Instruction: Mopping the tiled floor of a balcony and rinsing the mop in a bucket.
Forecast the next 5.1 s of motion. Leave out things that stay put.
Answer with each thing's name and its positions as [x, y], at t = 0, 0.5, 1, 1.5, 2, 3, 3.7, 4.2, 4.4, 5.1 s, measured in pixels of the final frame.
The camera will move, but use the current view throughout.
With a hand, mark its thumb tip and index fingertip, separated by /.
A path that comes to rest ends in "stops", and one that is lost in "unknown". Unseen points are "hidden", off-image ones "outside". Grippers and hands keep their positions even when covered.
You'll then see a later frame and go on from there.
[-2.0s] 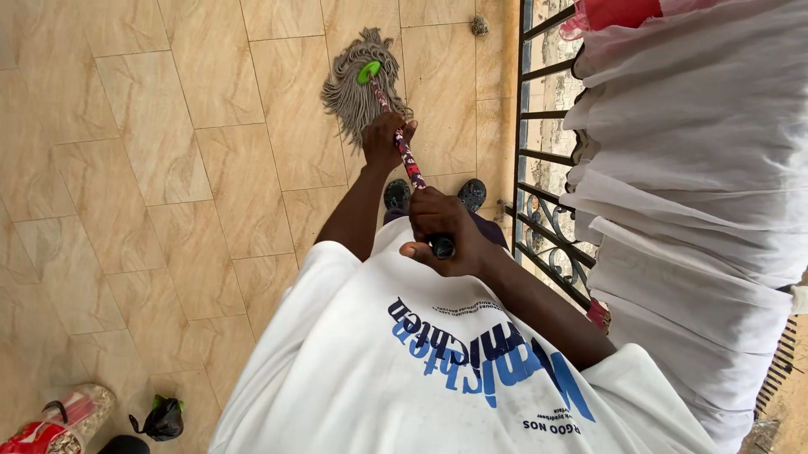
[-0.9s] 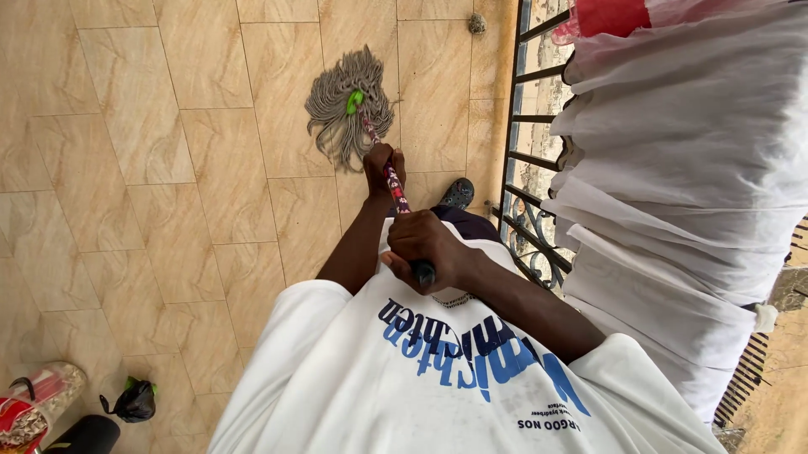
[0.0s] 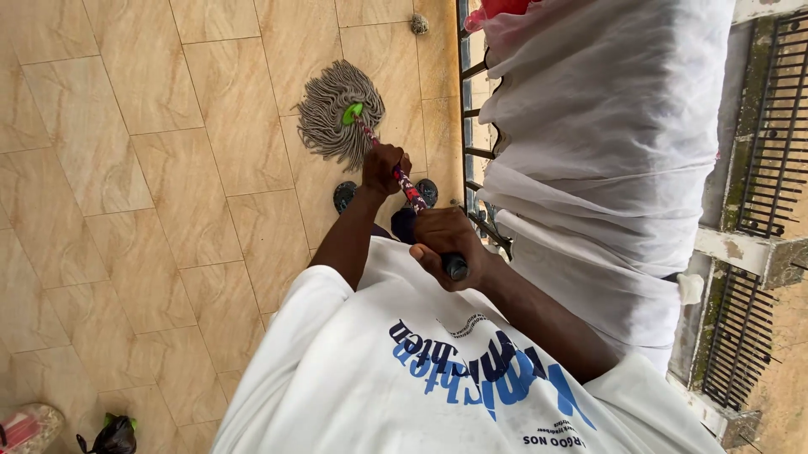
string mop with floral handle: [371, 136] [398, 118] [425, 159] [452, 121] [478, 166] [431, 151] [459, 171] [318, 165] [312, 185] [475, 211]
left hand: [407, 156]/[396, 164] [416, 149]/[407, 149] [448, 177]/[435, 182] [459, 151]/[464, 143] [468, 194]/[467, 188] [441, 172]/[436, 174] [456, 196]/[448, 191] [356, 181]/[343, 192] [354, 189]/[343, 202] [478, 215]/[474, 208]
right hand: [414, 245]/[450, 255] [422, 230]/[448, 244] [474, 232]/[500, 247] [485, 223]/[503, 244] [436, 247]/[458, 273] [403, 250]/[428, 275] [402, 244]/[423, 275] [362, 270]/[391, 283] [366, 286]/[398, 292] [462, 305]/[492, 321]

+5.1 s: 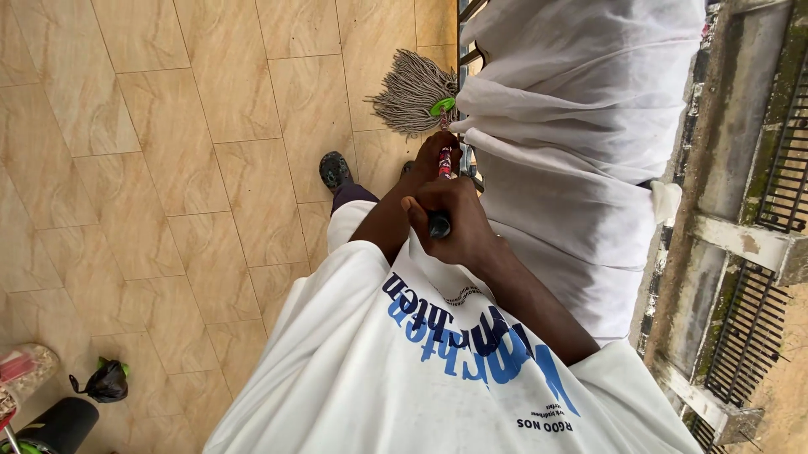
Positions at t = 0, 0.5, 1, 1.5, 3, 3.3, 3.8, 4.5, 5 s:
string mop with floral handle: [446, 129] [377, 147] [217, 137] [222, 211] [188, 138] [183, 80] [226, 183] [309, 92] [369, 141]
left hand: [460, 153]/[455, 144] [411, 160]/[398, 166] [285, 137]/[281, 148] [303, 190]/[298, 206] [274, 139]/[269, 157] [276, 102]/[260, 96] [315, 174]/[297, 193] [367, 110]/[350, 120] [415, 149]/[408, 163]
right hand: [407, 203]/[439, 222] [364, 226]/[404, 245] [196, 275]/[242, 272] [199, 257]/[248, 276] [144, 246]/[195, 254] [164, 183]/[200, 201] [207, 217]/[248, 238] [306, 210]/[335, 227] [392, 220]/[418, 244]

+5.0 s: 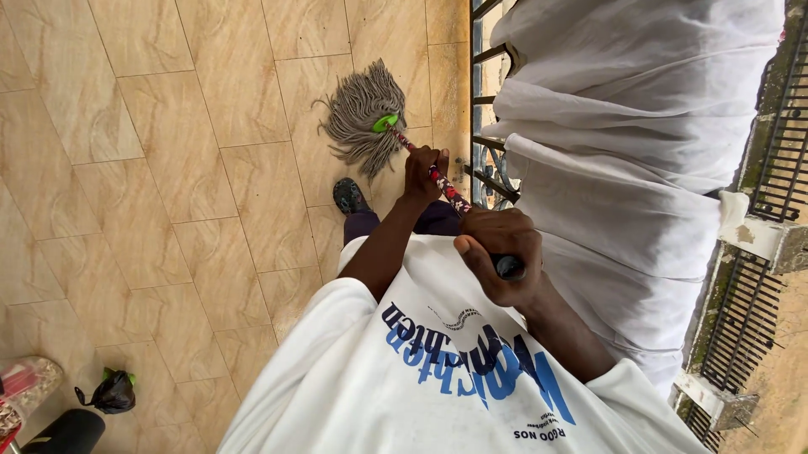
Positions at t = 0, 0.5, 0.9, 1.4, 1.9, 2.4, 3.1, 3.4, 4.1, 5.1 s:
string mop with floral handle: [408, 145] [470, 108] [491, 171] [380, 162] [346, 176] [464, 147] [320, 172] [392, 157] [441, 173] [348, 244]
left hand: [445, 150]/[437, 166] [479, 137]/[473, 134] [495, 192]/[488, 191] [422, 169]/[405, 179] [390, 173]/[379, 183] [478, 168]/[463, 171] [350, 181]/[344, 183] [415, 163]/[404, 163] [450, 192]/[430, 188] [390, 211]/[375, 216]
right hand: [459, 235]/[486, 260] [463, 232]/[485, 258] [495, 244]/[510, 277] [501, 236]/[496, 258] [418, 260]/[444, 275] [455, 258]/[486, 281] [353, 292]/[387, 300] [399, 279]/[429, 297] [398, 285]/[425, 309] [392, 390]/[426, 375]

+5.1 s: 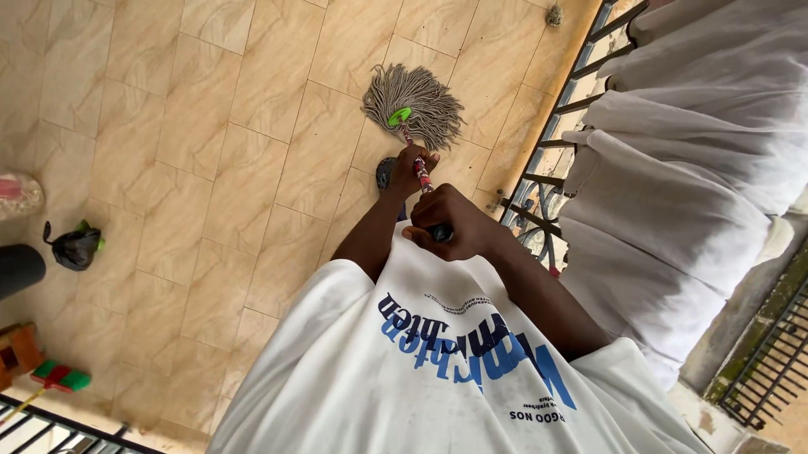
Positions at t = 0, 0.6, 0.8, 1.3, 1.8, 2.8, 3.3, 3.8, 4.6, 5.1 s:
string mop with floral handle: [408, 136] [425, 179] [416, 181] [373, 181] [288, 198] [305, 304] [328, 337] [327, 417] [304, 380] [336, 374]
left hand: [438, 157]/[423, 156] [437, 183]/[425, 174] [428, 191]/[420, 173] [401, 183]/[400, 172] [325, 171]/[320, 165] [325, 276]/[331, 279] [333, 309]/[336, 313] [330, 378]/[337, 378] [321, 357]/[324, 355] [335, 343]/[334, 345]
right hand: [407, 232]/[442, 233] [407, 274]/[436, 265] [403, 230]/[420, 229] [316, 223]/[352, 221] [215, 254]/[245, 237] [246, 351]/[267, 332] [278, 369]/[313, 346] outside/[301, 446] [314, 428]/[318, 405] [335, 428]/[333, 393]

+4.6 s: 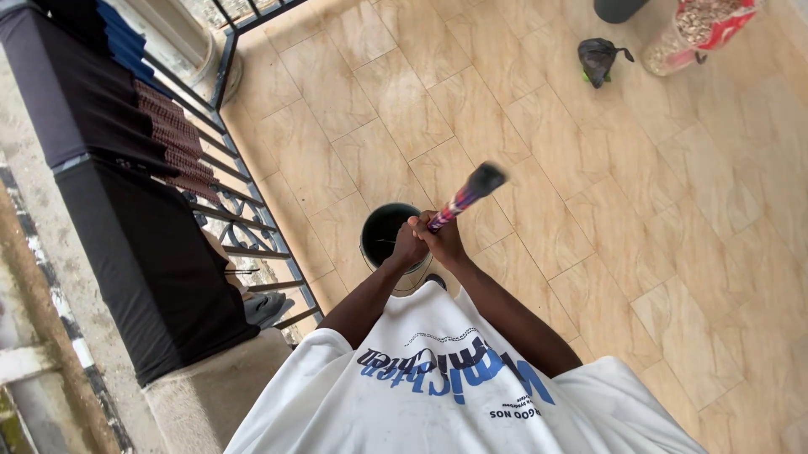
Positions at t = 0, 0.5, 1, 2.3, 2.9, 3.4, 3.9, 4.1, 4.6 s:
string mop with floral handle: [439, 221] [423, 253] [441, 224] [410, 219] [401, 221] [404, 213] [399, 224] [416, 240] [414, 215]
left hand: [433, 231]/[429, 232] [434, 252]/[432, 249] [442, 231]/[447, 219] [423, 233]/[424, 223] [423, 231]/[416, 222] [420, 235]/[418, 223] [420, 235]/[416, 230] [427, 240]/[427, 228] [423, 230]/[418, 223]
right hand: [410, 220]/[423, 234] [408, 254]/[425, 258] [411, 219]/[425, 240] [371, 215]/[386, 223] [372, 211]/[395, 228] [365, 214]/[386, 225] [371, 217]/[397, 230] [383, 250]/[417, 244] [388, 190]/[405, 219]

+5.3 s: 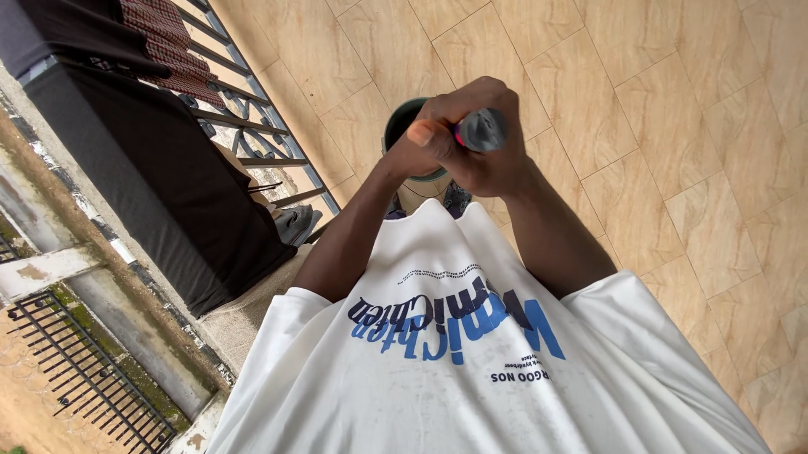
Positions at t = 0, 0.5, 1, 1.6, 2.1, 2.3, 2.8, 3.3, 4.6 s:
string mop with floral handle: [467, 132] [426, 129] [455, 141] [420, 140] [423, 140] [416, 145] [430, 139] [448, 146] [461, 152]
left hand: [471, 146]/[468, 135] [445, 143]/[441, 138] [467, 146]/[462, 132] [442, 147]/[436, 137] [443, 152]/[438, 141] [438, 152]/[433, 147] [446, 148]/[444, 142] [461, 153]/[457, 135] [435, 159]/[418, 151]
right hand: [413, 134]/[441, 145] [395, 131]/[429, 137] [403, 143]/[432, 149] [382, 132]/[417, 141] [384, 158]/[398, 155] [378, 150]/[399, 157] [393, 136]/[421, 145] [426, 167]/[414, 146] [474, 164]/[483, 152]

